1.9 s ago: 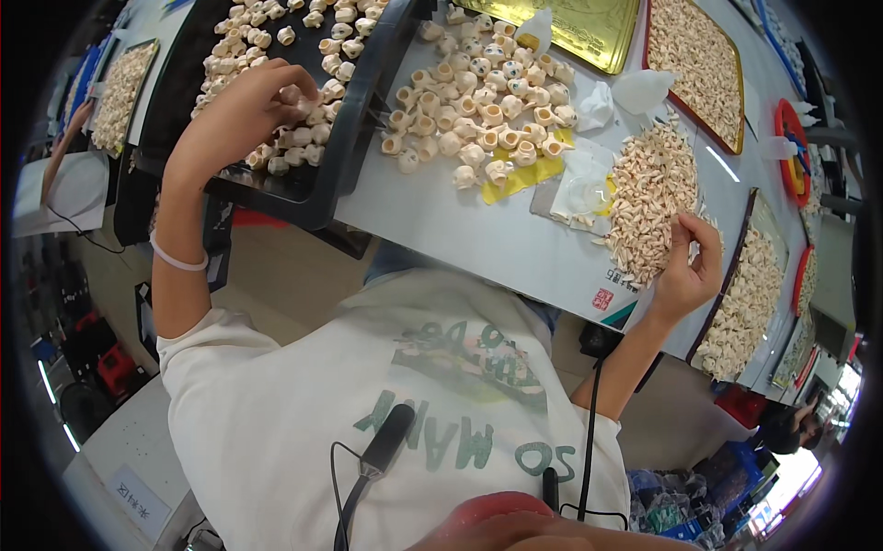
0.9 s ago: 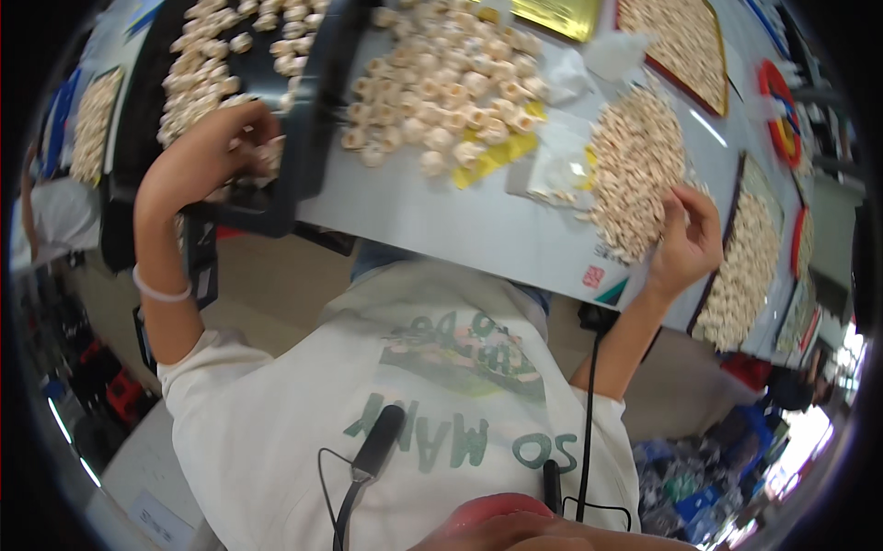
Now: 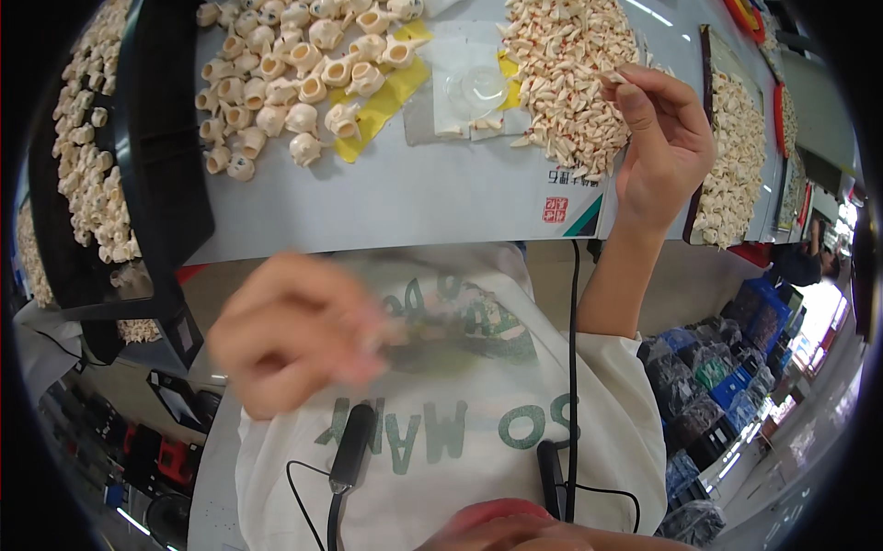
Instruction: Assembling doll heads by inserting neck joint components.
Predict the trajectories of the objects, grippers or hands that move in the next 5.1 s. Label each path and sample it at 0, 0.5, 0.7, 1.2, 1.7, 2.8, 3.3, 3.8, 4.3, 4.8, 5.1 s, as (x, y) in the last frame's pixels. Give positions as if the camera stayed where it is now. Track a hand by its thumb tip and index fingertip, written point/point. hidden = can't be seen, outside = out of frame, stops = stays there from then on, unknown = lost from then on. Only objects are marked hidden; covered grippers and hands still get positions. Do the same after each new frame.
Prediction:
cream doll head: (375, 335) (401, 209) (412, 215) (422, 198) (416, 192) (442, 224) (360, 202) (321, 140) stops
cream doll head: hidden hidden hidden hidden hidden hidden hidden hidden hidden (139, 164) (149, 180)
small red-tipped cream insert: (611, 79) (514, 103) (520, 105) (500, 91) (548, 154) (472, 229) hidden hidden hidden hidden hidden
left hand: (359, 367)/(367, 351) (429, 244)/(418, 194) (410, 249)/(422, 191) (430, 230)/(435, 171) (399, 210)/(424, 170) (424, 227)/(458, 190) (372, 219)/(359, 182) (315, 178)/(322, 141) (123, 182)/(98, 164) (137, 201)/(136, 159) (124, 215)/(128, 170)
right hand: (622, 87)/(633, 71) (535, 98)/(520, 81) (547, 100)/(528, 84) (529, 92)/(516, 76) (553, 172)/(566, 143) (490, 227)/(489, 213) (592, 134)/(589, 99) (587, 89)/(579, 72) (614, 90)/(620, 78) (623, 94)/(632, 88) (627, 104)/(639, 96)

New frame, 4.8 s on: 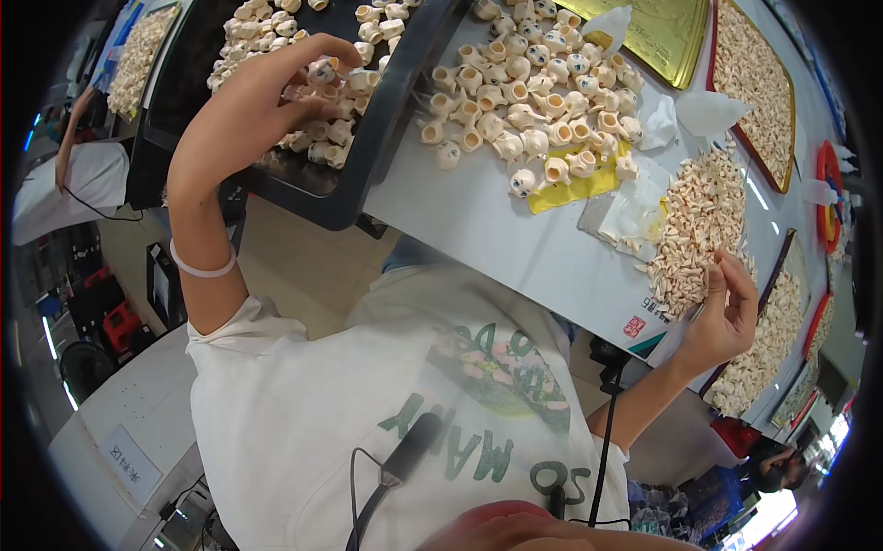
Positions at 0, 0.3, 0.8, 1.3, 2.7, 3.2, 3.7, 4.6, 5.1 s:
cream doll head: (322, 72) (327, 93) (393, 323) (540, 301) (553, 260) (532, 190) stops
cream doll head: hidden hidden hidden hidden hidden hidden hidden (290, 51) (536, 322)
small red-tipped cream insert: hidden hidden (674, 235) (654, 241) (574, 269) hidden hidden hidden hidden
left hand: (320, 101)/(349, 67) (305, 102)/(342, 70) (408, 351)/(411, 336) (543, 340)/(560, 294) (547, 274)/(566, 238) (522, 203)/(559, 180) outside (305, 58)/(320, 31) (523, 342)/(541, 290)
right hand: (717, 263)/(725, 262) (716, 271)/(727, 269) (680, 240)/(691, 229) (671, 246)/(672, 236) (623, 283)/(647, 272) (717, 247)/(720, 229) (724, 247)/(730, 242) (730, 261)/(737, 252) (705, 248)/(719, 241)

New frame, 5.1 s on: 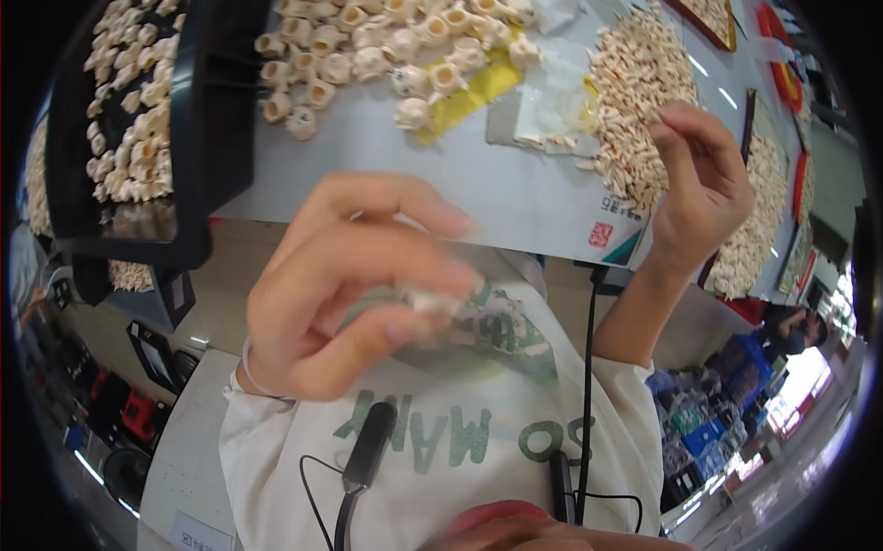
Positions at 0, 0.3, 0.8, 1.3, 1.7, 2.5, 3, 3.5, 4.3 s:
cream doll head: (433, 299) (487, 225) (493, 195) (499, 196) (457, 185) (443, 195) (464, 194) (502, 213) (419, 155)
small red-tipped cream insert: hidden (592, 125) (575, 123) (561, 202) (587, 187) (592, 196) (586, 194) (547, 215) (442, 159)
left hand: (422, 332)/(427, 254) (489, 239)/(484, 194) (502, 222)/(499, 162) (494, 218)/(501, 148) (483, 223)/(483, 161) (496, 219)/(475, 151) (505, 232)/(488, 156) (512, 255)/(497, 181) (429, 180)/(418, 127)
right hand: (658, 125)/(674, 113) (613, 131)/(614, 116) (608, 132)/(602, 114) (557, 214)/(585, 196) (577, 203)/(607, 181) (585, 212)/(612, 192) (578, 206)/(602, 185) (540, 229)/(568, 206) (649, 161)/(673, 144)

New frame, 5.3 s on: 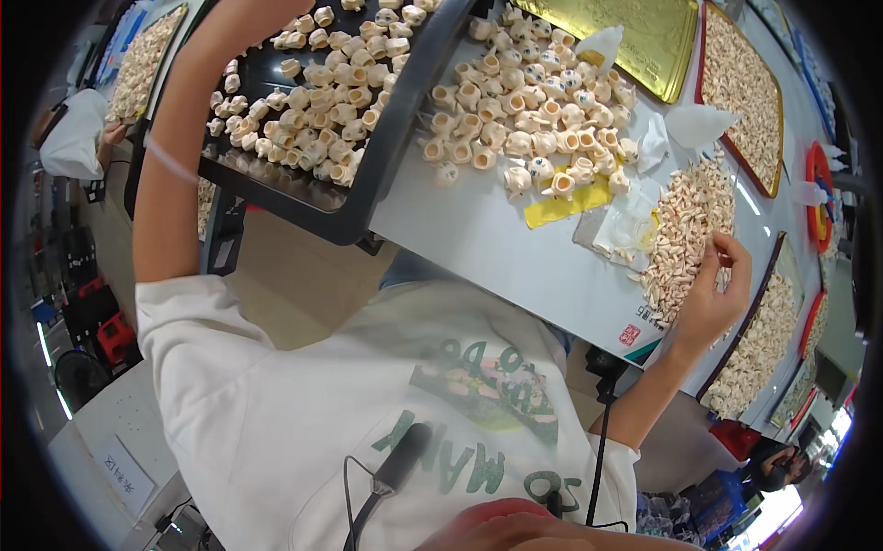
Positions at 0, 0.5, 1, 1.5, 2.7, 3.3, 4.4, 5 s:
cream doll head: hidden hidden (317, 105) (495, 335) (585, 276) (583, 286) (500, 184) (500, 184)
small red-tipped cream insert: hidden hidden hidden (709, 266) (647, 247) (594, 294) hidden hidden
left hand: outside (378, 60)/(377, 60) (324, 79)/(330, 92) (476, 364)/(490, 308) (584, 291)/(588, 241) (579, 303)/(583, 259) (500, 225)/(520, 192) outside
right hand: (714, 250)/(718, 238) (717, 255)/(723, 245) (727, 267)/(735, 259) (707, 273)/(726, 266) (661, 260)/(670, 251) (601, 294)/(615, 291) (614, 294)/(633, 277) (656, 324)/(666, 314)

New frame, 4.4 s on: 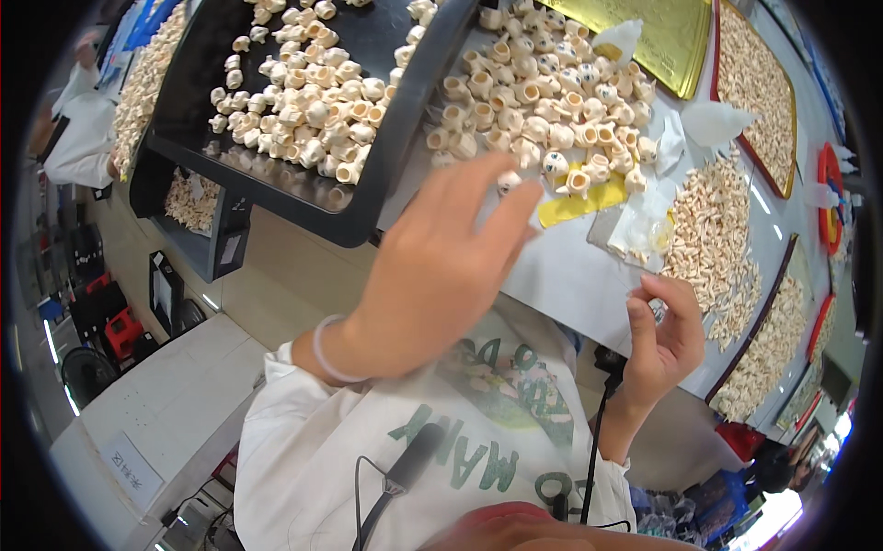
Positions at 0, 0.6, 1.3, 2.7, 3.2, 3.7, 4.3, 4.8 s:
cream doll head: hidden hidden hidden (604, 263) (617, 282) (612, 283) (595, 263) (591, 310)
small red-tipped cream insert: hidden hidden hidden hidden hidden hidden (724, 326) (703, 265)
left hand: (511, 227)/(532, 192) outside (354, 9)/outside (593, 277)/(610, 245) (615, 290)/(615, 262) (608, 279)/(614, 264) (586, 270)/(594, 249) (582, 329)/(607, 300)
right hand: (629, 295)/(648, 279) (670, 326)/(681, 316) (682, 313)/(688, 306) (728, 248)/(731, 246) (722, 287)/(731, 281) (693, 295)/(696, 282) (728, 331)/(744, 317) (699, 273)/(720, 267)

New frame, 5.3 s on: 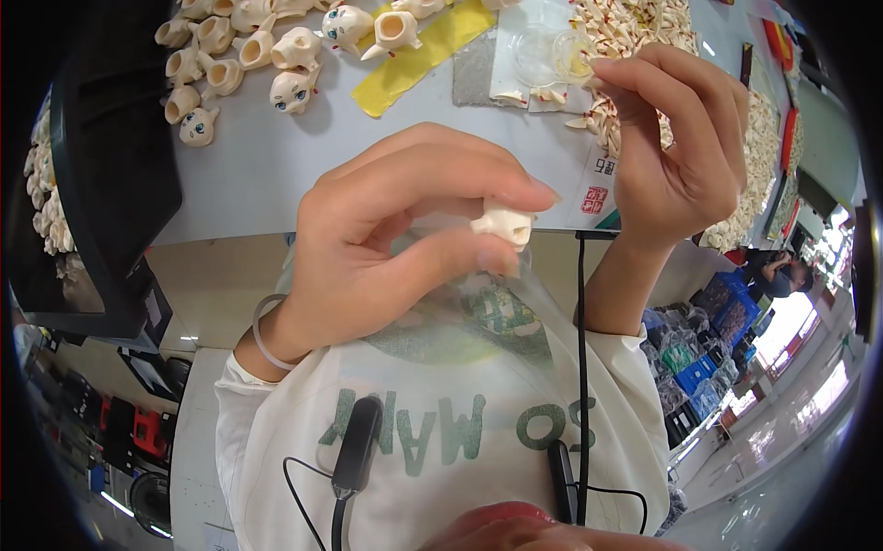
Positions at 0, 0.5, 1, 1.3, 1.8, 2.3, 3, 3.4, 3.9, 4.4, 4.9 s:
cream doll head: (505, 225) (509, 186) (518, 195) (513, 208) (408, 126) (322, 73) hidden hidden (295, 251) (345, 236) (321, 238)
small red-tipped cream insert: (585, 72) (600, 129) (542, 191) (531, 206) (386, 107) (386, 107) (361, 115) hidden hidden hidden (432, 157)
left hand: (515, 277)/(518, 193) (528, 238)/(502, 135) (520, 242)/(505, 156) (519, 244)/(508, 174) (307, 116)/(326, 73) (301, 105)/(308, 66) (295, 116)/(304, 77) (301, 161)/(269, 157) (340, 305)/(281, 209) (355, 277)/(347, 174) (315, 280)/(326, 172)
right hand: (615, 83)/(613, 62) (595, 128)/(628, 120) (548, 195)/(580, 189) (539, 201)/(576, 191) (635, 135)/(660, 118) (505, 164)/(504, 141) (393, 108)/(409, 102) (436, 121)/(434, 113) (442, 127)/(437, 116) (452, 144)/(441, 121) (472, 164)/(474, 153)

